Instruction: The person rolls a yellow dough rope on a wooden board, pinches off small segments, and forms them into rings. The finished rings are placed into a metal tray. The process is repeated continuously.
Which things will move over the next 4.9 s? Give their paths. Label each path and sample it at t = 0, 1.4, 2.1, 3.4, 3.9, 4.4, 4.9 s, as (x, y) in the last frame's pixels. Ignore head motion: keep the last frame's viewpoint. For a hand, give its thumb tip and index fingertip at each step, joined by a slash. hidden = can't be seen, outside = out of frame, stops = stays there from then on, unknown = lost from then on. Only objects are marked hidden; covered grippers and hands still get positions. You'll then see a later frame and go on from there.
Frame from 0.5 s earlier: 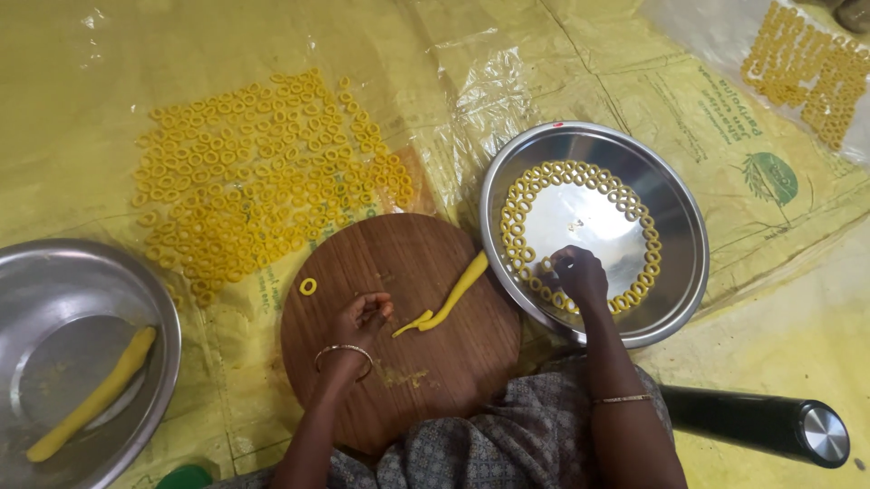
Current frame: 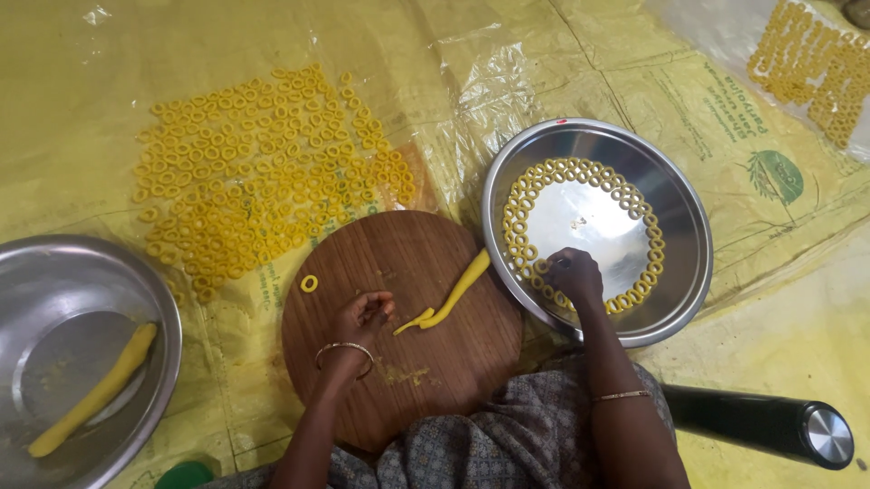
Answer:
yellow dough rope: (459, 289) (459, 289) (459, 289) (459, 289) (459, 289) (457, 290) (429, 307)
yellow dough ring: (310, 284) (317, 287) (423, 313) hidden hidden hidden hidden
small yellow dough piece: (416, 321) (416, 321) (416, 321) (416, 321) (416, 321) (416, 321) (397, 301)
left hand: (392, 306)/(391, 296) (326, 306)/(318, 284) (426, 320)/(421, 304) (428, 317)/(421, 302) (416, 309)/(410, 296) (401, 322)/(400, 317) (392, 318)/(391, 311)
right hand: (550, 266)/(550, 264) (545, 249)/(541, 243) (436, 328)/(432, 302) (561, 265)/(554, 265) (562, 261)/(557, 259) (461, 310)/(448, 290) (446, 312)/(441, 292)

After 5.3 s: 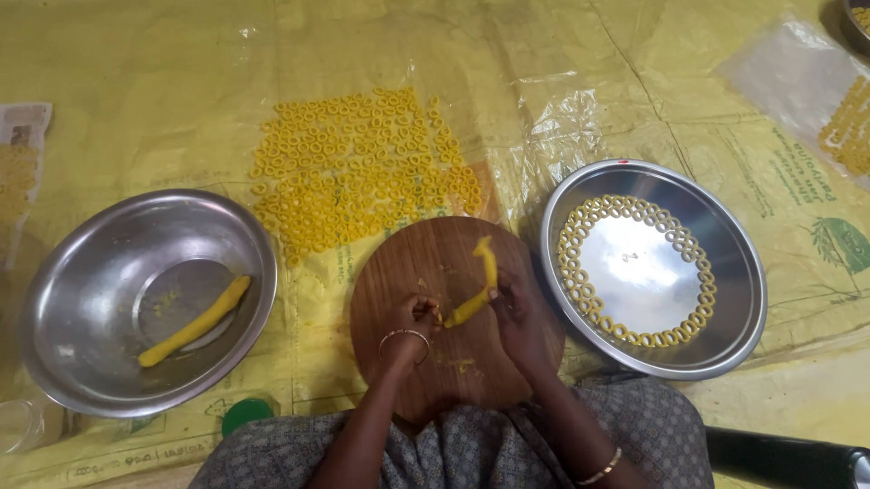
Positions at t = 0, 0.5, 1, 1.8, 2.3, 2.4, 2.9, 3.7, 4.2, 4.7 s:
yellow dough rope: (485, 295) (471, 325) (462, 317) (471, 317) (456, 266) (454, 264) (468, 331) (441, 307) (440, 261) (435, 266)
small yellow dough piece: (483, 247) (470, 278) (470, 278) (470, 278) (470, 278) (470, 278) (470, 278) (470, 278) hidden hidden
left hand: (435, 308)/(437, 308) (447, 323)/(451, 309) (457, 355)/(438, 292) (388, 347)/(370, 313) (399, 343)/(370, 324) (399, 341)/(376, 330) (397, 338)/(379, 334) (397, 338)/(381, 336) (398, 337)/(367, 318) (394, 340)/(380, 335)
right hand: (491, 293)/(492, 274) (481, 362)/(488, 314) (470, 333)/(480, 298) (466, 336)/(460, 296) (437, 227)/(443, 194) (438, 218)/(449, 185) (468, 366)/(462, 324) (437, 331)/(444, 290) (444, 240)/(443, 209) (439, 246)/(453, 214)

